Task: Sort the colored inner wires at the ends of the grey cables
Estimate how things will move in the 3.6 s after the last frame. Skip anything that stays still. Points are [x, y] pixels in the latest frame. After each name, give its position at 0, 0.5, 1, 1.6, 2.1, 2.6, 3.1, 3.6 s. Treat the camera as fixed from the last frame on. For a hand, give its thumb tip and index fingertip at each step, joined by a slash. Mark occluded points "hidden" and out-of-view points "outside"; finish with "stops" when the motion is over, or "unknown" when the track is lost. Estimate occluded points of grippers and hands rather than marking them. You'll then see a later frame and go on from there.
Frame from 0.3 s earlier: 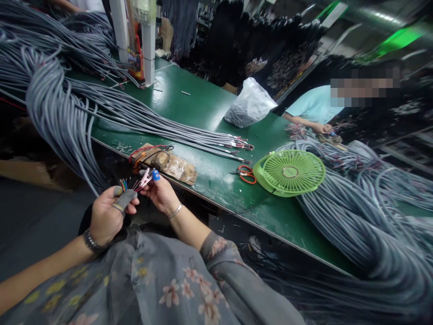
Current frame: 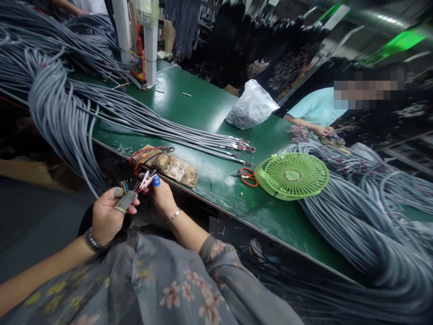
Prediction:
single grey cable with colored inner wires: [127, 190] [129, 191] [124, 193] [131, 191] [130, 193] [129, 196] [130, 201] [125, 196]
right hand: [148, 168]/[141, 182] [144, 168]/[142, 176] [148, 166]/[143, 177] [146, 167]/[140, 179] [147, 167]/[143, 179] [130, 190]/[137, 193] [128, 200]/[136, 197] [138, 178]/[145, 193]

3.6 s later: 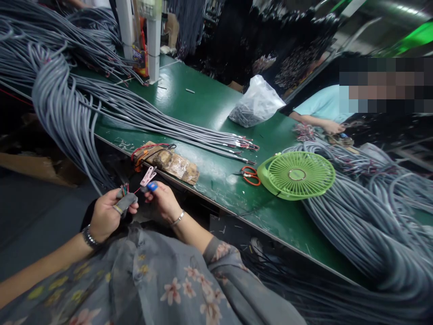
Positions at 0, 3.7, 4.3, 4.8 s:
right hand: [140, 175]/[146, 189] [151, 190]/[153, 197] [190, 157]/[190, 163] [194, 153]/[195, 160]

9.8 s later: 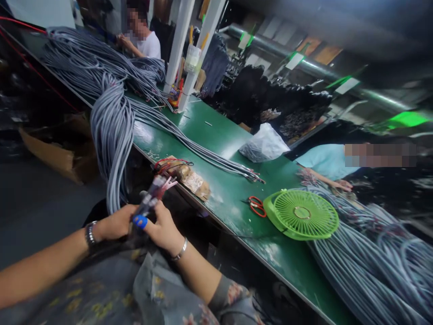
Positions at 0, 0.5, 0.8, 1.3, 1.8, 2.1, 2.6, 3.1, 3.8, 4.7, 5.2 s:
bunch of grey cables with white sleeves: [144, 206] [130, 192] [138, 196] [143, 195] [141, 196] [146, 198] [132, 188] [138, 190] [135, 187] [147, 182] [142, 188]
left hand: [151, 227]/[141, 230] [152, 212]/[136, 221] [157, 213]/[141, 225] [162, 214]/[150, 218] [157, 211]/[146, 210] [158, 215]/[149, 217] [154, 199]/[143, 203] [160, 206]/[145, 209] [157, 198]/[147, 203] [167, 198]/[154, 199] [164, 201]/[152, 204]
right hand: [127, 221]/[134, 200] [132, 207]/[141, 206] [152, 206]/[153, 211] [149, 204]/[153, 208] [145, 199]/[156, 205] [145, 202]/[154, 205] [141, 206]/[150, 215] [149, 197]/[153, 201] [152, 197]/[156, 205] [171, 172]/[161, 180] [175, 173]/[163, 186]

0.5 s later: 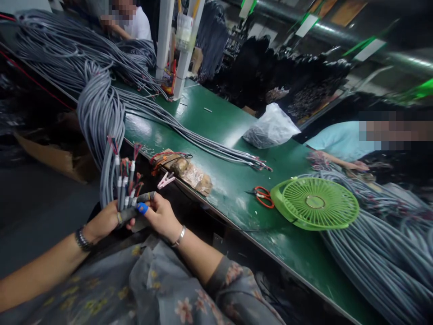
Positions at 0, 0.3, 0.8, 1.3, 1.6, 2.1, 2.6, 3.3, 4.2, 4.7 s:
bunch of grey cables with white sleeves: [124, 193] [133, 197] [137, 197] [136, 197] [141, 198] [124, 190] [131, 192] [127, 189] [139, 183] [133, 189]
left hand: [148, 214]/[133, 223] [154, 214]/[139, 226] [158, 216]/[147, 219] [154, 212]/[143, 210] [155, 216]/[146, 218] [149, 200]/[138, 205] [156, 207]/[140, 211] [152, 199]/[142, 204] [162, 198]/[150, 199] [159, 202]/[146, 206]
right hand: [126, 210]/[138, 206] [147, 208]/[150, 212] [143, 206]/[150, 207] [140, 201]/[154, 204] [138, 204]/[151, 205] [135, 208]/[148, 216] [142, 199]/[150, 201] [146, 198]/[153, 205] [167, 169]/[158, 178] [172, 169]/[159, 184]

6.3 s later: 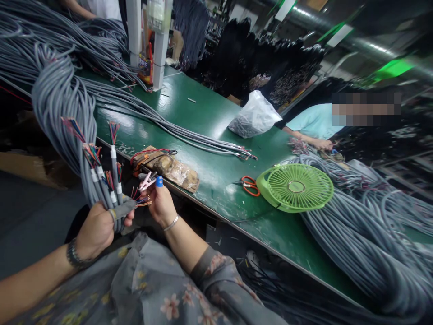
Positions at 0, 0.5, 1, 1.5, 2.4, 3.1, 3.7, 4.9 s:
left hand: [141, 203]/[129, 206] [146, 200]/[132, 205] [140, 204]/[127, 208] [142, 200]/[131, 205] [147, 200]/[131, 206] [137, 199]/[125, 201] [136, 200]/[129, 202] [133, 201]/[125, 202]

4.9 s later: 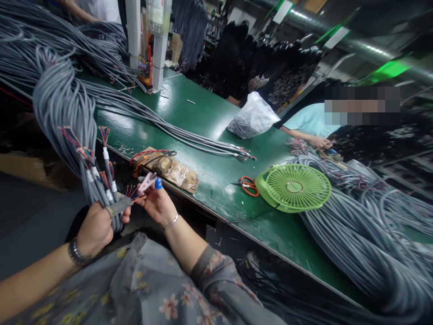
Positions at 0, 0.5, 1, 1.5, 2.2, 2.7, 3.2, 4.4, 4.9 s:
bunch of grey cables with white sleeves: [106, 191] [115, 202] [108, 196] [108, 195] [109, 189] [117, 187] [110, 192] [116, 187] [108, 191]
left hand: [132, 202]/[125, 203] [139, 216]/[129, 217] [138, 209]/[126, 207] [138, 211]/[126, 208] [134, 203]/[124, 200] [142, 203]/[132, 202] [138, 209]/[126, 205] [140, 203]/[131, 202] [135, 208]/[123, 206]
right hand: [147, 172]/[141, 184] [121, 204]/[134, 206] unknown

